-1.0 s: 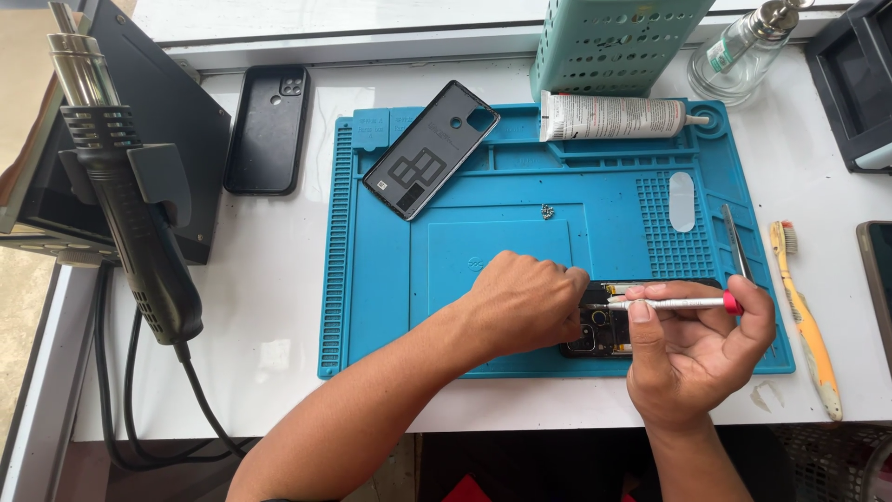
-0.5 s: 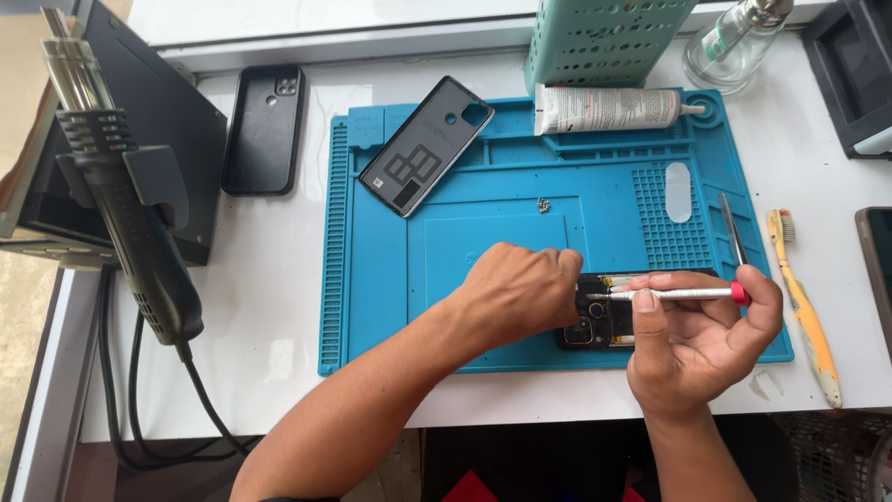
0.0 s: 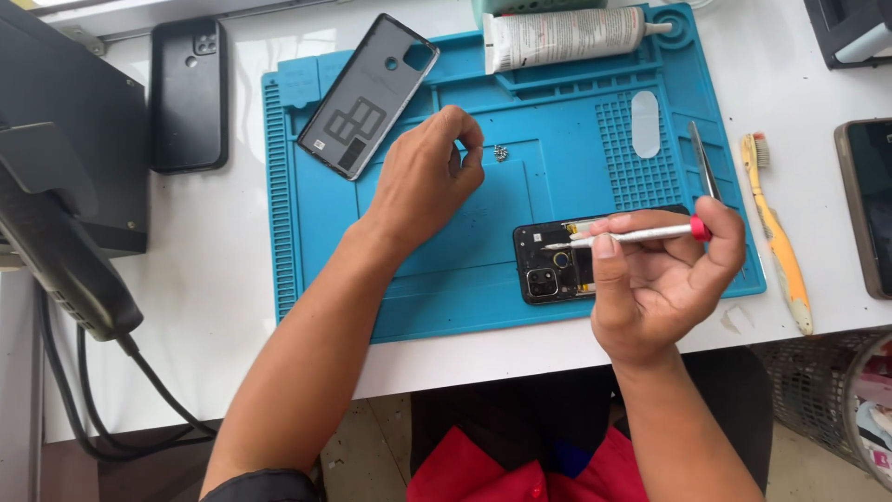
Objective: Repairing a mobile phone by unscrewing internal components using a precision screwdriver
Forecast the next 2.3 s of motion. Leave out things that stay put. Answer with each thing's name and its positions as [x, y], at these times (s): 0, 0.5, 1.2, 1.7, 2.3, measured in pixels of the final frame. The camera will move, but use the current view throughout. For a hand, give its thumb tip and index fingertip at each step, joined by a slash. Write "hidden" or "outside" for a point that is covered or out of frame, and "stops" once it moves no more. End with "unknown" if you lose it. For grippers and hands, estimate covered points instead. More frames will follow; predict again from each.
white precision screwdriver with red cap: [630, 236] [621, 232] [616, 227] [593, 225] [587, 225]
left hand: [469, 156]/[472, 151] [487, 160]/[493, 134] [497, 155]/[499, 136] [507, 168]/[506, 150] [509, 173]/[508, 156]
right hand: [608, 239]/[696, 203] [595, 236]/[678, 200] [597, 228]/[676, 197] [579, 231]/[642, 196] [572, 232]/[634, 194]

